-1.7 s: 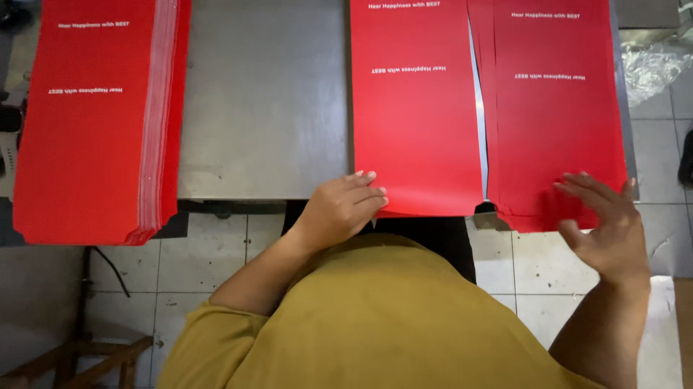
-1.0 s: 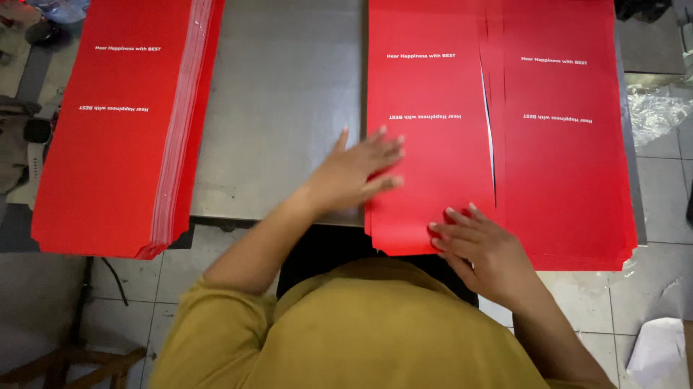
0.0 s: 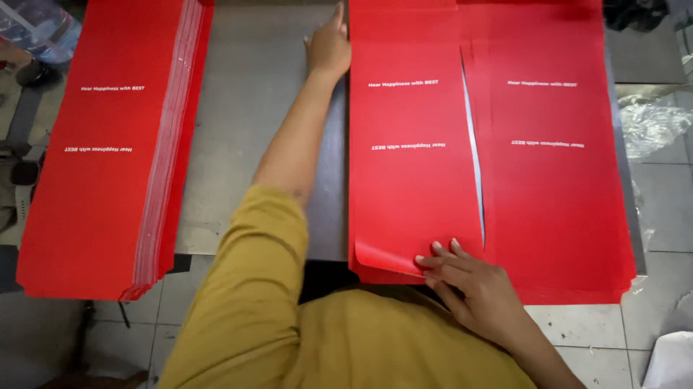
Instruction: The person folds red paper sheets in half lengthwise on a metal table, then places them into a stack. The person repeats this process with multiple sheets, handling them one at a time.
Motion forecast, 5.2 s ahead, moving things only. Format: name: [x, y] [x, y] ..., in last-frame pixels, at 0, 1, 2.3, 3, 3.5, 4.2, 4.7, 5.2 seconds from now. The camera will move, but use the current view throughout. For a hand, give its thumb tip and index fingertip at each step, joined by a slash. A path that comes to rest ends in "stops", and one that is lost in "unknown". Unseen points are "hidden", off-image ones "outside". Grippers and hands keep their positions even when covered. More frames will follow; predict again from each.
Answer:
red printed paper sheet with white back: [410, 116] [567, 179] [401, 115] [376, 142] [376, 142] [376, 142] hidden hidden
red printed paper sheet with white back: hidden [351, 294] [351, 294] [351, 294] [351, 294] [351, 294] [373, 215] [369, 223]
left hand: [340, 33]/[348, 5] [376, 250]/[365, 203] [379, 258]/[380, 233] [384, 287]/[380, 274] [370, 284]/[379, 275] [366, 264]/[346, 227] stops
right hand: [430, 281]/[423, 275] [570, 289]/[580, 294] [444, 180]/[429, 169] [418, 292]/[421, 275] [427, 292]/[427, 272] [433, 276]/[438, 270] [461, 257]/[462, 274] [430, 277]/[439, 263]

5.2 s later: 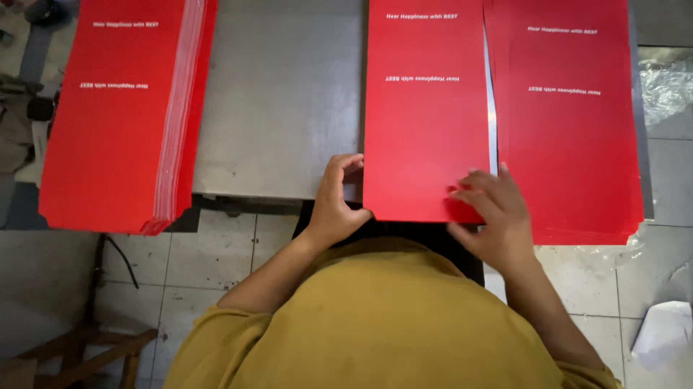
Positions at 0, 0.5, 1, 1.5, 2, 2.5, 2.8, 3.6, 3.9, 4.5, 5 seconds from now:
red printed paper sheet with white back: [427, 54] [435, 33] [442, 21] [436, 70] [443, 74] [431, 81] [430, 83] [431, 101] [452, 77] [453, 27] [451, 15]
left hand: [380, 202]/[362, 157] [382, 203]/[363, 156] [391, 203]/[362, 156] [384, 196]/[364, 154] [383, 197]/[363, 155] [383, 202]/[373, 167] [391, 199]/[368, 161] [385, 188]/[375, 152] [390, 195]/[377, 151] [382, 186]/[364, 139] [396, 185]/[368, 140]
right hand: [445, 212]/[455, 196] [430, 213]/[435, 194] [463, 207]/[456, 197] [438, 256]/[434, 228] [416, 265]/[402, 224] [429, 261]/[421, 222] [464, 222]/[442, 198] [509, 225]/[542, 229] [496, 232]/[514, 222] [473, 189]/[480, 172] [467, 184]/[477, 166]

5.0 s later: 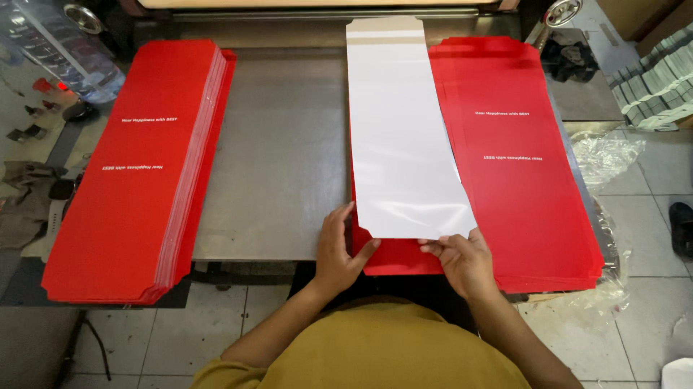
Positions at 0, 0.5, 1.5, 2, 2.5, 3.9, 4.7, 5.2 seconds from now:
left hand: [379, 243]/[352, 205] [378, 241]/[358, 211] [376, 239]/[361, 203] [373, 239]/[360, 205] [369, 238]/[365, 211] stops

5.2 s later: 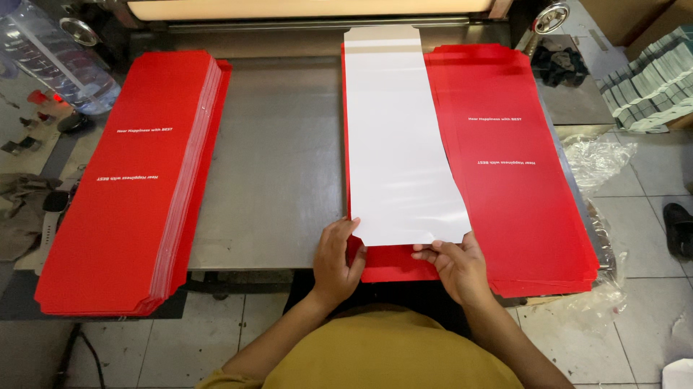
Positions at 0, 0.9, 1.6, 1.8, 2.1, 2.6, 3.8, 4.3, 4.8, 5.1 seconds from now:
right hand: [435, 246]/[443, 224] [436, 247]/[444, 227] [436, 245]/[442, 225] [436, 246]/[441, 227] [436, 246]/[443, 226] [438, 243]/[441, 225] [443, 229]/[435, 237] [403, 246]/[405, 231] [407, 234]/[396, 228] [407, 236]/[396, 231]

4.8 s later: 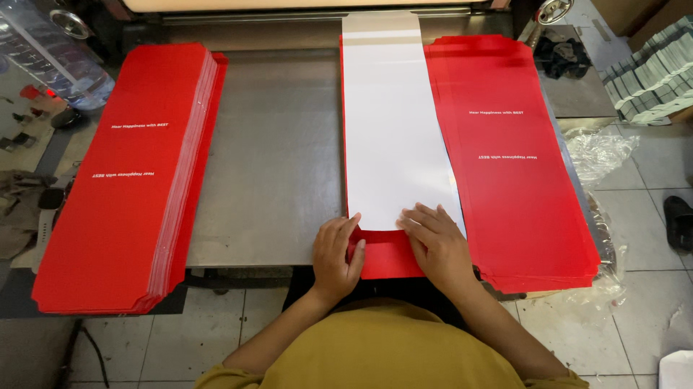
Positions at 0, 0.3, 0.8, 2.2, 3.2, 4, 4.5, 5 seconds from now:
red printed paper sheet with white back: [392, 111] [392, 108] [391, 81] [385, 81] [380, 76] [377, 57] stops
red printed paper sheet with white back: [388, 254] [388, 254] [388, 254] [388, 254] [388, 254] [388, 254] [393, 135] [391, 160]
left hand: [362, 242]/[359, 217] [362, 242]/[362, 220] [364, 241]/[365, 220] [366, 240]/[369, 218] [365, 241]/[369, 222] [348, 230]/[343, 208] [344, 226]/[342, 212] [352, 224]/[348, 211]
right hand: [408, 229]/[398, 223] [409, 230]/[397, 226] [412, 222]/[399, 215] [408, 223]/[394, 213] [393, 221]/[395, 194] [397, 281]/[398, 254] [408, 254]/[409, 249] [407, 303]/[406, 302]

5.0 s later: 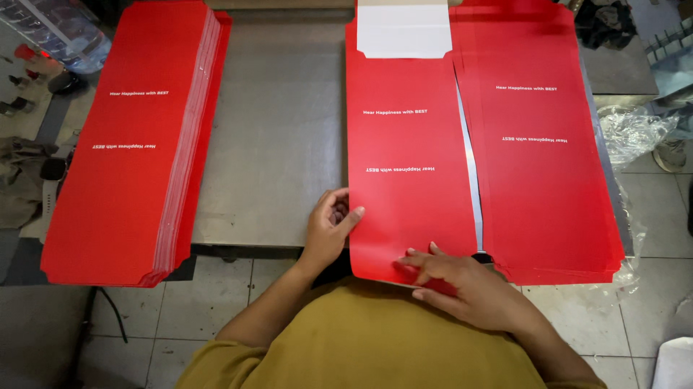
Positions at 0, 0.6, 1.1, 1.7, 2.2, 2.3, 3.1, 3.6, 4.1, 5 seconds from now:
red printed paper sheet with white back: [405, 140] [405, 140] [404, 141] [397, 132] [398, 129] [397, 130] [398, 127] [464, 133] [401, 157] [411, 102]
left hand: [361, 208]/[356, 193] [362, 212]/[346, 177] [362, 213]/[345, 179] [352, 182]/[339, 156] [355, 166]/[345, 144] [354, 165]/[345, 143] [354, 173]/[347, 158] [348, 170]/[361, 157] [376, 179]/[365, 151] [378, 200]/[361, 160]
right hand: [415, 295]/[413, 293] [432, 256]/[432, 237] [407, 324]/[405, 294] [440, 262]/[445, 236] [417, 281]/[437, 257] [412, 282]/[433, 257] [421, 263]/[402, 230] [535, 233]/[546, 217] [488, 255]/[500, 212] [464, 208]/[466, 173]

